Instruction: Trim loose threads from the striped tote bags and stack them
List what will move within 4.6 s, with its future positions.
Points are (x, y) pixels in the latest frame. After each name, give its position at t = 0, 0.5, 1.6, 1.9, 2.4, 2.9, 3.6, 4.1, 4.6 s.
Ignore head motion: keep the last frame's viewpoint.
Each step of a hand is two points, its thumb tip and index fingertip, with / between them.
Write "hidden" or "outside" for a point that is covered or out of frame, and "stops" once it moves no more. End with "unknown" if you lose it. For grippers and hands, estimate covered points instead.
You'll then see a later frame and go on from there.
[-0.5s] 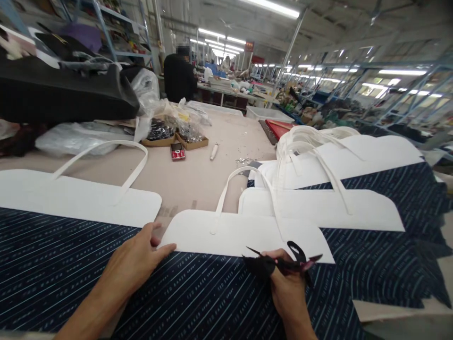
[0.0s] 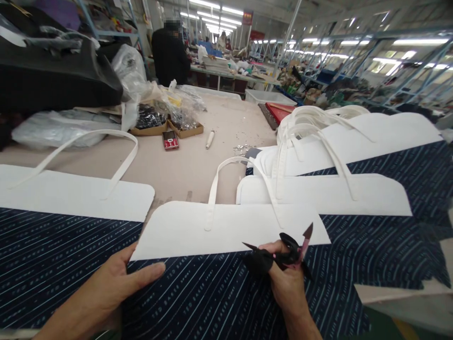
pink thread snips with black cloth wrap: (285, 257) (282, 257) (251, 252) (249, 251) (263, 275) (275, 278) (286, 256) (286, 258) (295, 259)
navy striped tote panel with white top: (230, 274) (235, 272) (235, 272) (235, 272) (235, 272) (235, 272) (227, 269) (229, 256) (234, 250)
right hand: (259, 252)/(262, 255) (255, 255)/(256, 258) (242, 264)/(253, 232) (281, 269)/(312, 234) (223, 280)/(233, 259) (237, 263)/(238, 268) (257, 246)/(258, 252) (257, 248)/(252, 257) (263, 247)/(257, 257)

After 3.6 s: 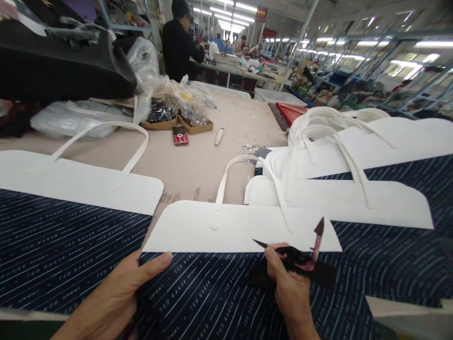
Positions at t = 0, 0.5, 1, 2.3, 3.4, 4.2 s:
pink thread snips with black cloth wrap: (297, 261) (298, 262) (307, 265) (272, 264) (276, 263) (262, 263)
navy striped tote panel with white top: (237, 269) (242, 256) (248, 248) (204, 257) (207, 258) (203, 256)
left hand: (173, 253)/(172, 231) (215, 251)/(199, 226) (224, 242)/(223, 235) (183, 260)/(188, 246) (178, 262)/(179, 245) (175, 267)/(177, 253)
right hand: (267, 248)/(267, 254) (267, 249)/(262, 258) (273, 249)/(267, 259) (240, 252)/(235, 260) (243, 252)/(237, 260) (233, 257)/(223, 256)

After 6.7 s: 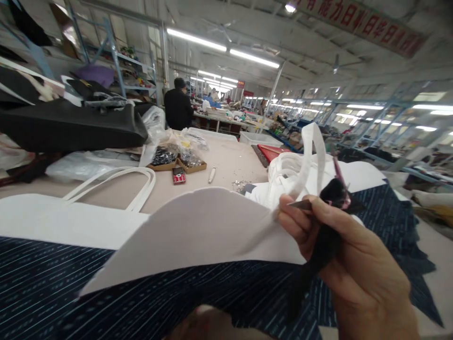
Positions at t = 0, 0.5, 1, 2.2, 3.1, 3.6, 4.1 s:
pink thread snips with black cloth wrap: (333, 203) (256, 206) (270, 271) (274, 291) (271, 305) (268, 310) (272, 306)
navy striped tote panel with white top: (205, 279) (226, 268) (217, 287) (226, 283) (211, 292) stops
right hand: (305, 201)/(296, 200) (237, 206)/(236, 204) (248, 265)/(248, 271) (247, 283)/(245, 295) (242, 295)/(237, 304) (239, 299)/(234, 306) (244, 297)/(240, 305)

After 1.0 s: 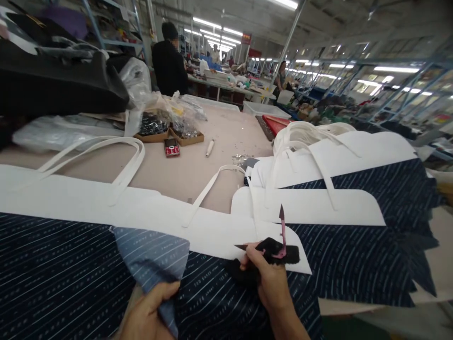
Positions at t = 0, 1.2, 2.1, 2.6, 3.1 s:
pink thread snips with black cloth wrap: (273, 251) (276, 270) (271, 282) (268, 288) (272, 284)
navy striped tote panel with white top: (212, 269) (223, 263) (207, 270) stops
left hand: (186, 275)/(184, 266) (219, 257)/(213, 254) (209, 268)/(206, 265) (206, 266)/(209, 264) (206, 269)/(205, 263)
right hand: (249, 244)/(248, 249) (247, 261)/(244, 271) (241, 272)/(235, 279) (237, 275)/(231, 281) (243, 274)/(238, 281)

